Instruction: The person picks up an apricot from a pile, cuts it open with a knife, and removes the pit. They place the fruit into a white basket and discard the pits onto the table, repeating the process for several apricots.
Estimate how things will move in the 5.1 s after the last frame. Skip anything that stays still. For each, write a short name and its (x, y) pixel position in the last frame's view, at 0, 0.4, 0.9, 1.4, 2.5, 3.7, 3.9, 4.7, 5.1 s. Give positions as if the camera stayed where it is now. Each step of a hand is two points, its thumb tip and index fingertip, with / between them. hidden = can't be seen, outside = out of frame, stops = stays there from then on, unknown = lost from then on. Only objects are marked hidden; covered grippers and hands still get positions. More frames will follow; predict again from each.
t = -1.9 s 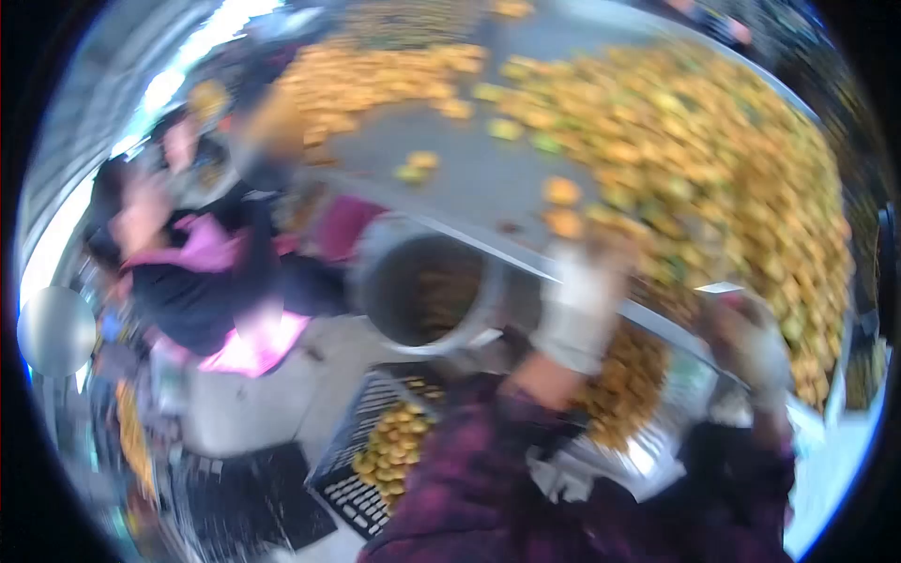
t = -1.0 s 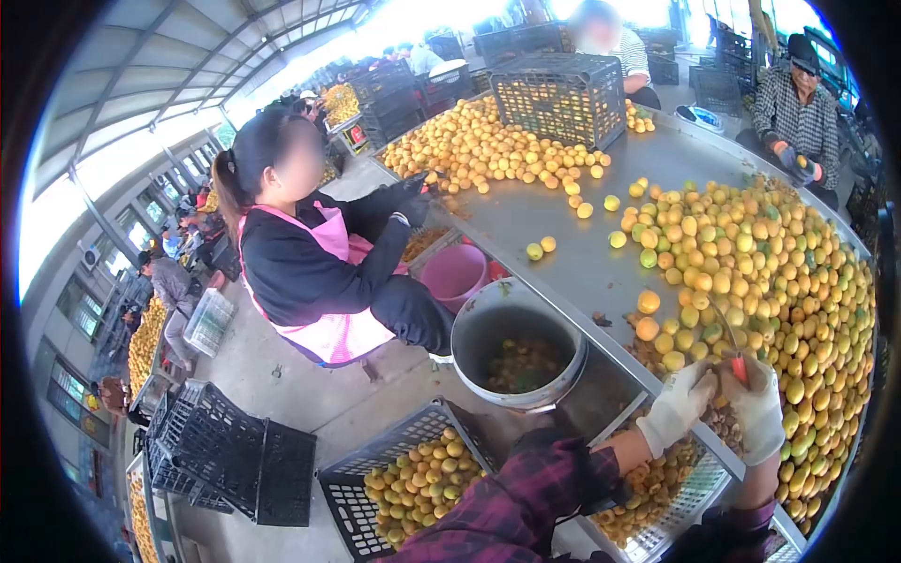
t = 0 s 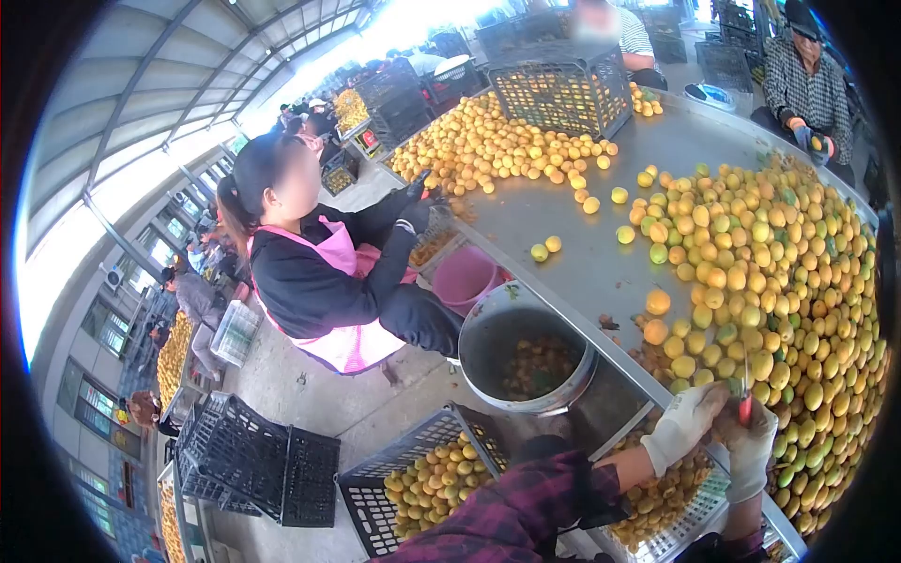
red-handled curved knife: (746, 394) (747, 396) (818, 414) (801, 418) (767, 332) (755, 395) (738, 421) (734, 420) (720, 419)
yellow-orange apricot: hidden (706, 387) (725, 412) (718, 410) hidden hidden hidden hidden hidden
orange apricot: (657, 301) (657, 301) (657, 301) (657, 301) (657, 301) (711, 368) (706, 370) (691, 370) (686, 366)
left hand: (719, 401)/(720, 392) (706, 362)/(710, 389) (727, 377)/(740, 404) (723, 377)/(724, 395) (726, 459)/(726, 444) (721, 409)/(719, 363) (721, 412)/(719, 368) (723, 404)/(717, 364) (720, 399)/(713, 363)
right hand: (720, 420)/(727, 406) (718, 433)/(720, 425) (810, 390)/(771, 405) (778, 401)/(758, 393) (737, 347)/(736, 345) (758, 412)/(736, 427) (739, 438)/(725, 444) (730, 444)/(733, 432) (717, 436)/(710, 441)

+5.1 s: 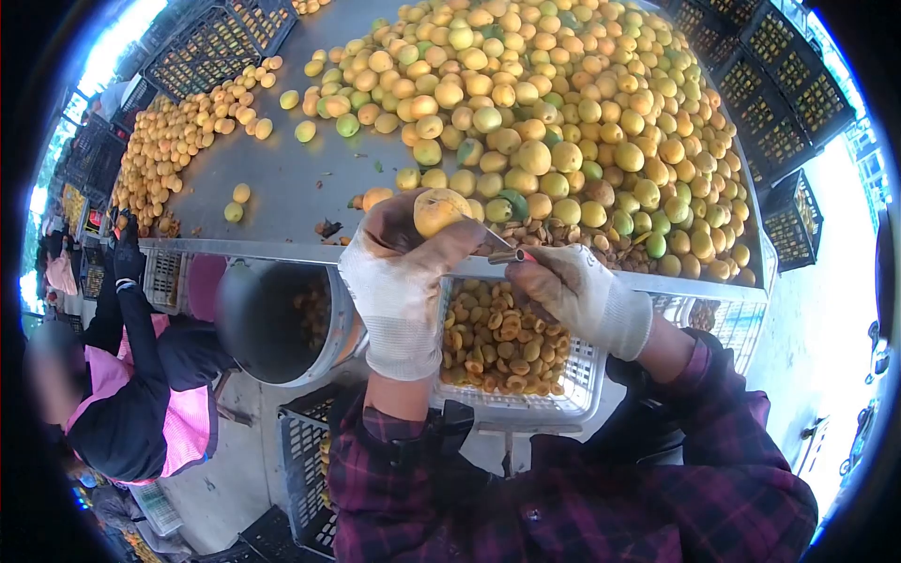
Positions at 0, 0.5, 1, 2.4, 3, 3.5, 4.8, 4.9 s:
red-handled curved knife: (504, 248) (483, 251) (474, 267) (567, 264) (641, 221) (590, 205) (365, 176) (355, 194)
orange apricot: (441, 213) (434, 218) (449, 235) (452, 254) (475, 270) (475, 267) hidden hidden
left hand: (476, 229)/(436, 192) (440, 207)/(437, 221) (438, 232)/(454, 245) (440, 227)/(480, 231) (464, 221)/(499, 246) (454, 216)/(487, 224) (517, 304)/(511, 293) (498, 298)/(496, 290)
right hand: (513, 273)/(515, 278) (475, 276)/(481, 272) (481, 281)/(470, 309) (552, 292)/(547, 281) (583, 213)/(542, 223) (541, 198)/(520, 212) (357, 202)/(388, 178) (353, 217)/(386, 185)

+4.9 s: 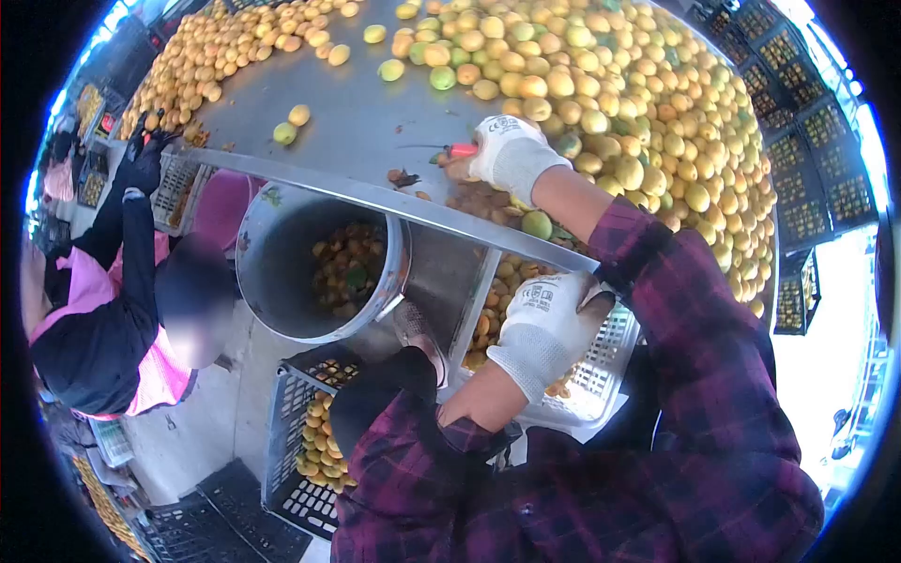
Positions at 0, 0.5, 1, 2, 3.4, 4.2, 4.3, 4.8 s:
red-handled curved knife: (453, 151) (635, 192) (735, 230) (648, 260) (616, 266) (622, 275) (625, 275) (611, 287)
orange apricot: (458, 166) (607, 220) (649, 257) (598, 236) (619, 249) (609, 257) (610, 254) (598, 258)
left hand: (607, 298)/(594, 288) (607, 235)/(591, 193) (656, 290)/(647, 218) (601, 274)/(599, 204) (637, 248)/(615, 214) (627, 256)/(614, 258) (626, 246)/(619, 257) (600, 238)/(609, 253)
right hand: (448, 174)/(485, 152) (620, 260)/(622, 187) (743, 253)/(700, 248) (657, 285)/(647, 261) (618, 289)/(628, 272) (625, 300)/(617, 284) (624, 303)/(623, 279) (621, 300)/(594, 327)

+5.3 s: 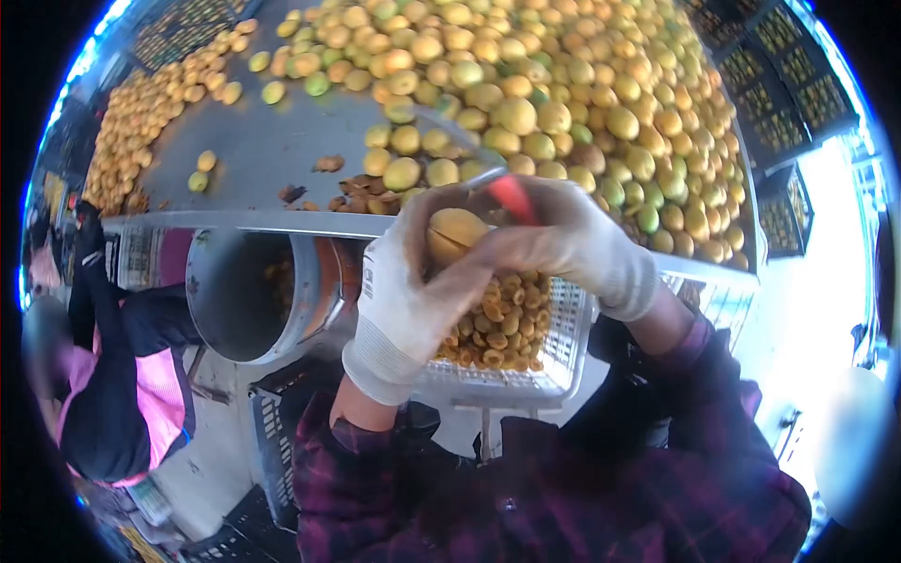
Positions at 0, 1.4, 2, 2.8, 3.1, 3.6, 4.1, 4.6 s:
red-handled curved knife: (493, 176) (557, 151) (535, 219) (531, 160) (662, 102) (665, 156) (630, 147) (609, 156)
orange apricot: (456, 236) (521, 217) (497, 264) (478, 259) (489, 214) (498, 203) (502, 219) (500, 214)
left hand: (473, 252)/(461, 198) (529, 229)/(512, 186) (536, 239)/(523, 216) (494, 226)/(483, 206) (476, 215)/(479, 194) (485, 209)/(483, 175) (491, 218)/(489, 193) (487, 209)/(490, 189)
right hand: (480, 241)/(470, 219) (553, 179)/(507, 173) (555, 231)/(541, 196) (517, 211)/(513, 191) (626, 92)/(597, 112) (627, 130)/(547, 148) (548, 154)/(540, 161) (553, 146)/(528, 163)

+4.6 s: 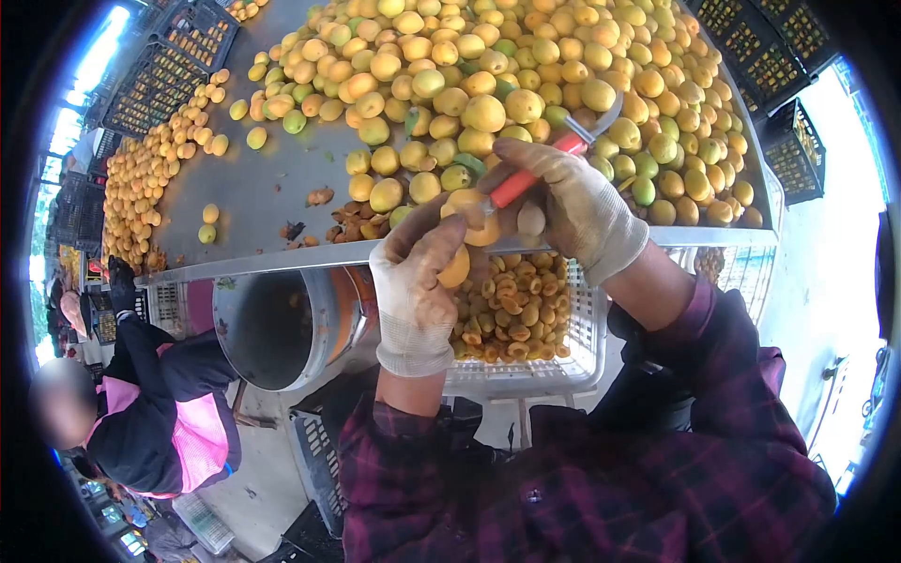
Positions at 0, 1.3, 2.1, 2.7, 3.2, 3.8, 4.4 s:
red-handled curved knife: (572, 141) (391, 128) (397, 157) (463, 113) (491, 149) (478, 155) (492, 124)
yellow-green apricot: (384, 160) (384, 160) (411, 191) (434, 189) (462, 201) (456, 201) (455, 195)
left hand: (450, 224)/(455, 201) (509, 292)/(504, 256) (364, 233)/(350, 181) (470, 213)/(444, 166) (488, 215)/(471, 191) (478, 224)/(459, 190) (484, 212)/(460, 167)
right hand: (508, 144)/(489, 166) (386, 162)/(407, 135) (396, 249)/(382, 183) (442, 175)/(449, 181) (484, 192)/(495, 191) (470, 193)/(487, 194) (473, 169)/(474, 175)

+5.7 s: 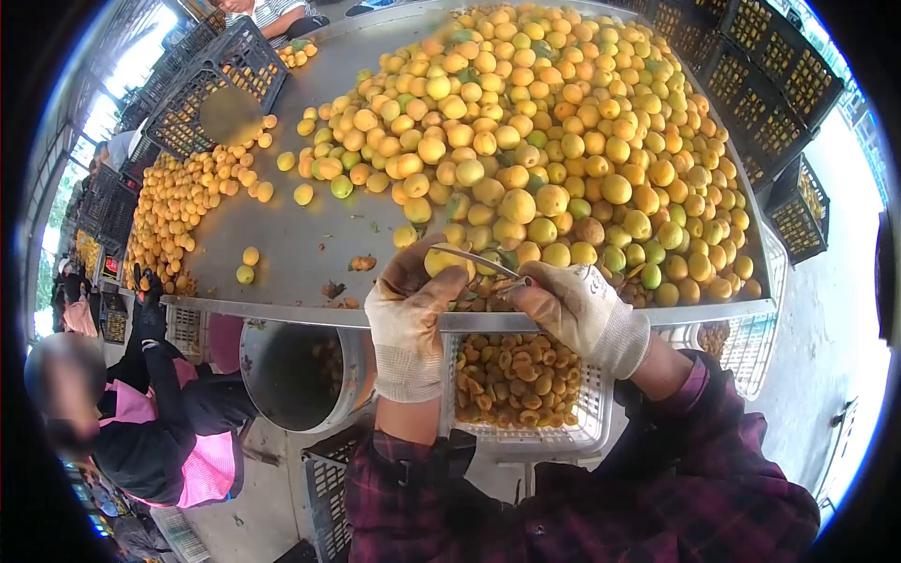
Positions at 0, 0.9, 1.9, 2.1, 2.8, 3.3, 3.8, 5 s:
red-handled curved knife: (514, 277) (490, 287) (520, 299) (513, 254) (552, 241) (530, 276) (612, 227) (555, 261)
yellow-green apricot: (449, 263) (452, 269) (434, 273) (478, 284) (481, 323) (506, 309) (489, 296) (485, 293)
left hand: (455, 268)/(438, 241) (456, 259)/(446, 264) (416, 276)/(434, 276) (484, 294)/(480, 285) (478, 324)/(497, 301) (526, 317)/(516, 286) (495, 304)/(488, 280) (487, 299)/(478, 278)
right hand: (516, 300)/(521, 275) (482, 306)/(491, 305) (515, 318)/(520, 323) (499, 291)/(494, 283) (579, 253)/(526, 274) (525, 290)/(508, 322) (604, 217)/(555, 231) (552, 238)/(537, 241)

